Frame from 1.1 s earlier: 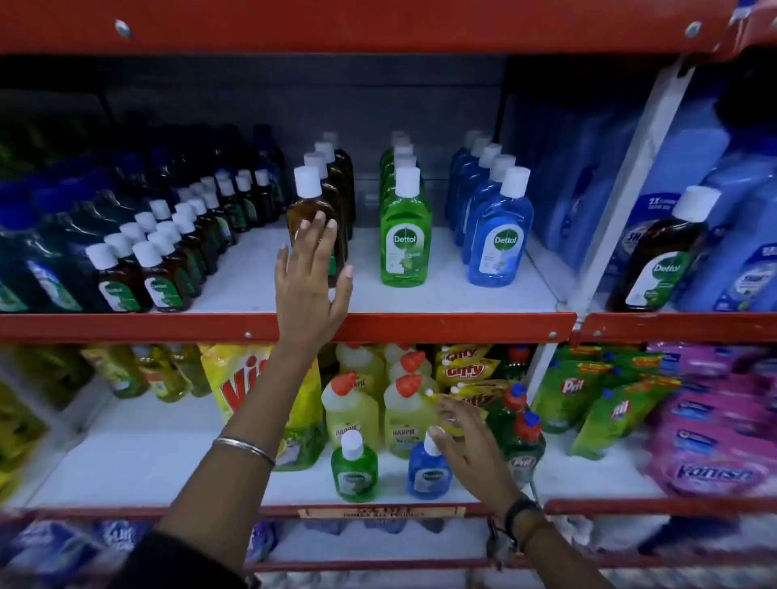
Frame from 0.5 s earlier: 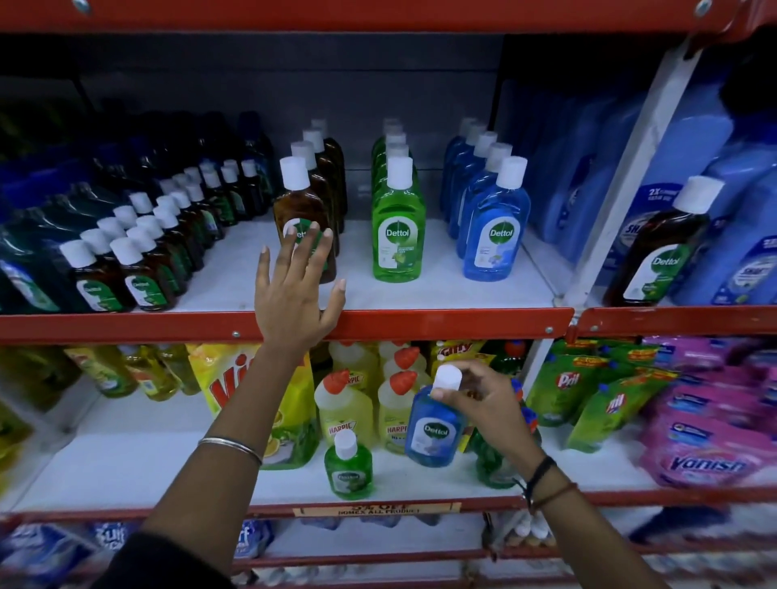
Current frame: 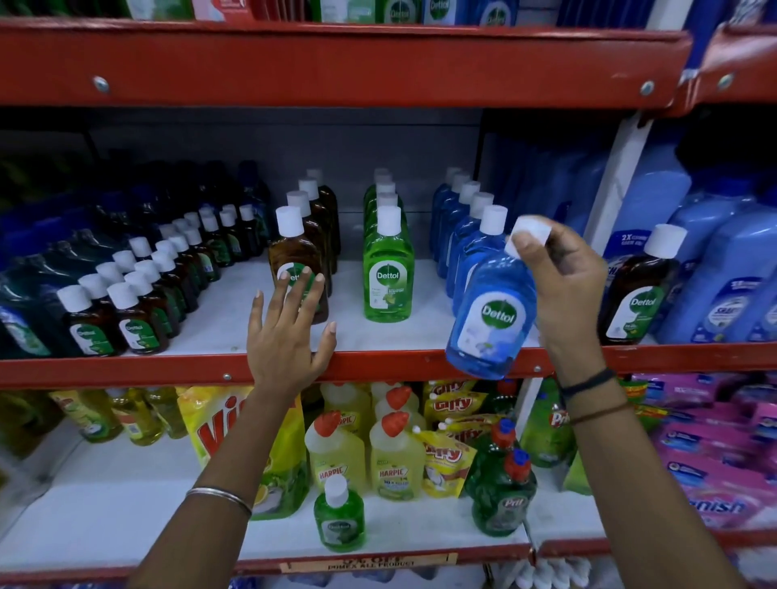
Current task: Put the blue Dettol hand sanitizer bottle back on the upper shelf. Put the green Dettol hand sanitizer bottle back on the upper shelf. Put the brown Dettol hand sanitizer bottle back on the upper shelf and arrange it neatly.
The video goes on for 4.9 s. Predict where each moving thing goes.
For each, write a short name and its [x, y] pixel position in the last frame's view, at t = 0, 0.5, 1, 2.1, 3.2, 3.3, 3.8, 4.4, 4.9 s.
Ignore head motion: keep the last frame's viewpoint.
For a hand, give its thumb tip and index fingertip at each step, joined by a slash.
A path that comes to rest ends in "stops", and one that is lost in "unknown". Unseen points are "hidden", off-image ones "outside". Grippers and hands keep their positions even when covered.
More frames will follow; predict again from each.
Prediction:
blue Dettol bottle: [495, 308] [496, 294] stops
green Dettol bottle: [339, 517] [339, 517] [339, 517] [361, 463] [385, 292] stops
brown Dettol bottle: [639, 294] [639, 294] [639, 294] [639, 294] [639, 294] [639, 294] [639, 294] [642, 296] [587, 287]
left hand: [331, 319]/[316, 275] [329, 318]/[315, 275] [326, 317]/[310, 273] [318, 323]/[307, 281] [318, 324]/[308, 283] [318, 325]/[308, 283] [316, 326]/[304, 288] [316, 323]/[300, 288] [305, 317]/[289, 277]
right hand: [522, 232]/[525, 220] [501, 228]/[506, 222] [488, 292]/[504, 267] [357, 436]/[360, 413] [380, 250]/[391, 227] [379, 248]/[389, 232] [622, 233]/[630, 218] [647, 244]/[667, 236] [603, 201]/[643, 193]

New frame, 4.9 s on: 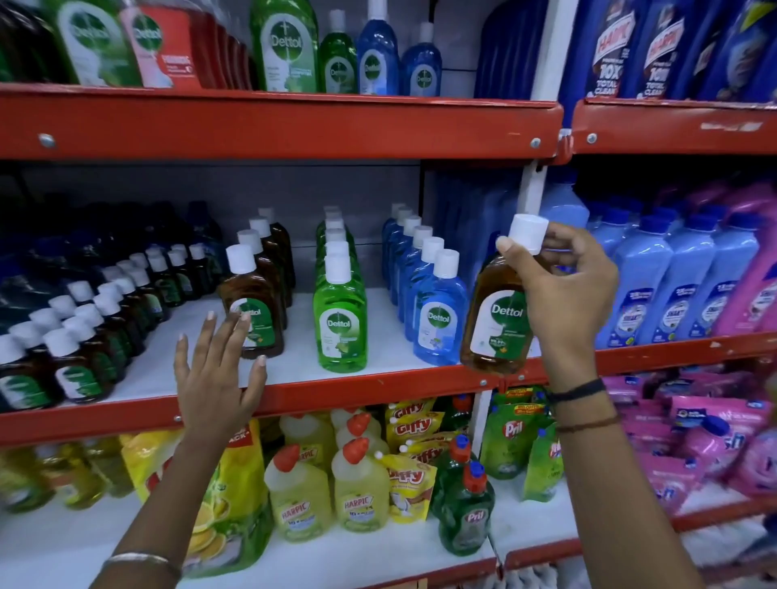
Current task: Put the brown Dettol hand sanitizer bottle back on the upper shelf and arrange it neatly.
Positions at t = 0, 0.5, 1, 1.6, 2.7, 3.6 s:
brown Dettol bottle: [504, 305] [250, 311] [227, 330] [231, 331] [240, 332] [240, 332]
left hand: [257, 351]/[240, 314] [192, 361]/[181, 324] [190, 364]/[183, 325] [174, 325]/[206, 300] [305, 314]/[311, 289] [412, 300]/[410, 284]
right hand: [506, 233]/[537, 226] [224, 242]/[264, 234] [195, 282]/[234, 270] [245, 322]/[261, 313] [381, 308]/[360, 293] [480, 319]/[476, 298]

